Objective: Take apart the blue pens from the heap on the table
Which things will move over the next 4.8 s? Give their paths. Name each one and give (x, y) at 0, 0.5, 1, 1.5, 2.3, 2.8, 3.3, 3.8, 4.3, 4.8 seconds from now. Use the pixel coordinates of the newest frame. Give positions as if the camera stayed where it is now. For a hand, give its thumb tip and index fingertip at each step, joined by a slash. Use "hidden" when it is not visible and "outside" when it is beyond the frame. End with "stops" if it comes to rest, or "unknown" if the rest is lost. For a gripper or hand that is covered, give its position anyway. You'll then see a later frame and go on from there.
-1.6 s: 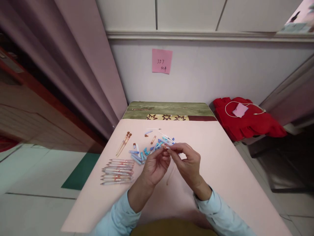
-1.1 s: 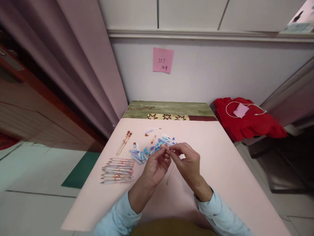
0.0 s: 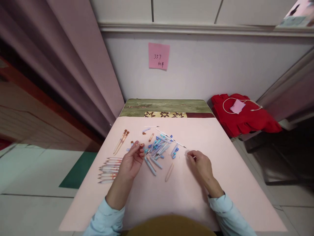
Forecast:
beige pen barrel: (169, 172) (169, 172) (169, 172) (169, 172) (169, 172) (169, 172) (169, 172) (174, 151) (172, 151) (175, 152)
beige pen cap with brown topper: (140, 145) (135, 145) (143, 145) (161, 151) (159, 153) (153, 149) (153, 146) (158, 146) (157, 147) (150, 146)
left hand: (140, 146)/(138, 143) (135, 147)/(134, 144) (141, 145)/(141, 143) (161, 149)/(161, 148) (167, 152)/(161, 149) (153, 148)/(152, 147) (152, 146)/(152, 145) (158, 146)/(158, 145) (161, 148)/(158, 147) (154, 146)/(152, 145)
right hand: (191, 156)/(188, 156) (173, 156)/(172, 154) (177, 157)/(175, 158) (171, 152)/(170, 151) (168, 153)/(169, 151) (175, 165)/(172, 164) (171, 170)/(170, 171) (175, 152)/(173, 150) (175, 152)/(173, 151) (173, 152)/(174, 154)

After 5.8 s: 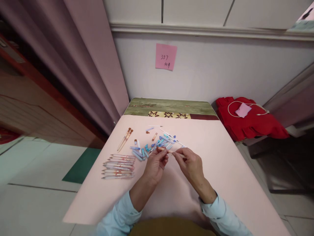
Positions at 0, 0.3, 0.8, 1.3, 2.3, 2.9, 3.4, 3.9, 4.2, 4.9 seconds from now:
beige pen barrel: (174, 153) (176, 154) (177, 153) (175, 154) (171, 166) (168, 171) (163, 173) (165, 168) (166, 168) (160, 181)
beige pen cap with brown topper: (161, 149) (162, 151) (162, 149) (162, 148) (160, 155) (162, 157) (161, 155) (169, 158) (170, 158) (168, 165)
left hand: (169, 150)/(164, 150) (168, 151)/(164, 152) (168, 150)/(164, 150) (168, 150)/(164, 149) (167, 158)/(164, 159) (169, 162)/(170, 165) (164, 159)/(165, 162) (169, 164)/(170, 163) (170, 165)/(170, 164) (169, 168)/(169, 161)
right hand: (175, 153)/(177, 156) (175, 156)/(176, 152) (175, 154)/(177, 153) (176, 153)/(177, 158) (170, 166)/(172, 169) (170, 171)/(167, 179) (191, 153)/(189, 154) (186, 150)/(184, 151) (186, 149)/(187, 150) (176, 157)/(174, 155)

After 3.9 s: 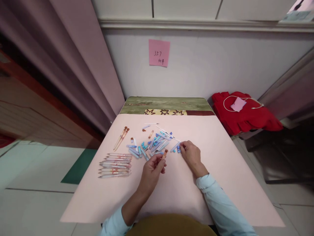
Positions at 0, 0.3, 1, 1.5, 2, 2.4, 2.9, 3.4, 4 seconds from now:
beige pen barrel: (160, 164) (161, 164) (156, 177) (158, 170) (158, 168) (166, 174) (165, 170) (167, 166) (170, 163)
beige pen cap with brown topper: (165, 154) (165, 154) (164, 161) (159, 152) (156, 152) (156, 158) (157, 156) (157, 157) (150, 155)
left hand: (165, 160)/(165, 159) (165, 161)/(165, 160) (164, 164)/(165, 157) (161, 154)/(162, 151) (158, 152)/(157, 151) (162, 161)/(163, 159) (164, 161)/(166, 164) (160, 156)/(162, 157) (154, 153)/(156, 153)
right hand: (182, 146)/(181, 147) (182, 144)/(183, 146) (171, 153)/(170, 151) (172, 153)/(171, 159) (171, 160)/(167, 157) (166, 168)/(162, 177) (165, 169)/(165, 177) (166, 167)/(170, 171) (168, 165)/(172, 165)

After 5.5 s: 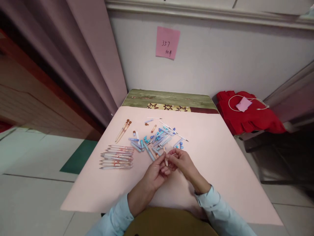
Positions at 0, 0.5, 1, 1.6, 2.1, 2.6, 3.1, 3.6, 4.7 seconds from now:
beige pen barrel: (166, 158) (165, 161) (166, 154) (161, 128) (163, 126) (165, 127) (165, 127) (166, 130) (166, 130)
beige pen cap with brown topper: (159, 157) (157, 157) (160, 152) (156, 126) (154, 126) (155, 126) (154, 126) (156, 131) (155, 130)
white pen refill: (182, 137) (178, 134) (180, 137) (187, 126) (183, 119) (181, 119) (181, 119) (178, 119) (170, 122)
right hand: (168, 153)/(169, 155) (180, 136)/(181, 137) (181, 136)/(181, 127) (186, 125)/(194, 124) (183, 118)/(191, 117) (181, 119)/(190, 115) (180, 119)/(189, 115) (178, 119)/(185, 113) (172, 121)/(172, 119)

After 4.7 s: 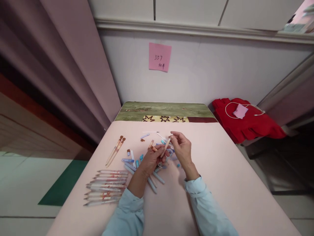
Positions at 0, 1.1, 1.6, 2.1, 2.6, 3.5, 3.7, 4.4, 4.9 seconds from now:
beige pen barrel: (165, 147) (157, 144) (162, 146) (170, 149) (160, 146) (163, 153) (161, 151) (158, 152) (158, 152)
beige pen cap with brown topper: (154, 148) (147, 146) (150, 148) (162, 154) (176, 150) (177, 150) (175, 146) (175, 151) (171, 154)
white pen refill: (170, 138) (151, 135) (154, 140) (159, 144) (148, 140) (156, 142) (156, 144) (152, 146) (154, 147)
left hand: (165, 148)/(169, 147) (157, 142)/(157, 140) (160, 144)/(161, 143) (168, 148)/(173, 145) (158, 144)/(158, 144) (165, 152)/(164, 148) (166, 149)/(166, 149) (164, 145)/(165, 150) (165, 147)/(166, 152)
right hand: (172, 137)/(171, 133) (169, 163)/(169, 165) (175, 152)/(177, 151) (168, 156)/(164, 150) (177, 154)/(176, 152) (178, 152)/(175, 150) (177, 151)/(174, 150) (178, 150)/(178, 150) (174, 154)/(176, 150)

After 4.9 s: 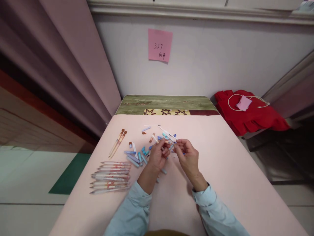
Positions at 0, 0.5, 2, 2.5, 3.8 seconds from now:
beige pen barrel: (159, 144) (159, 143) (160, 143) (154, 142) (141, 140)
white pen refill: (155, 139) (156, 138) (156, 138) (148, 137) (134, 135)
left hand: (166, 138)/(167, 143) (168, 139)/(169, 145) (168, 137)/(170, 139) (164, 136)/(161, 139) (148, 132)/(147, 136)
right hand: (175, 145)/(177, 142) (175, 146)/(177, 143) (175, 144)/(174, 145) (189, 142)/(188, 144) (163, 160)/(163, 158)

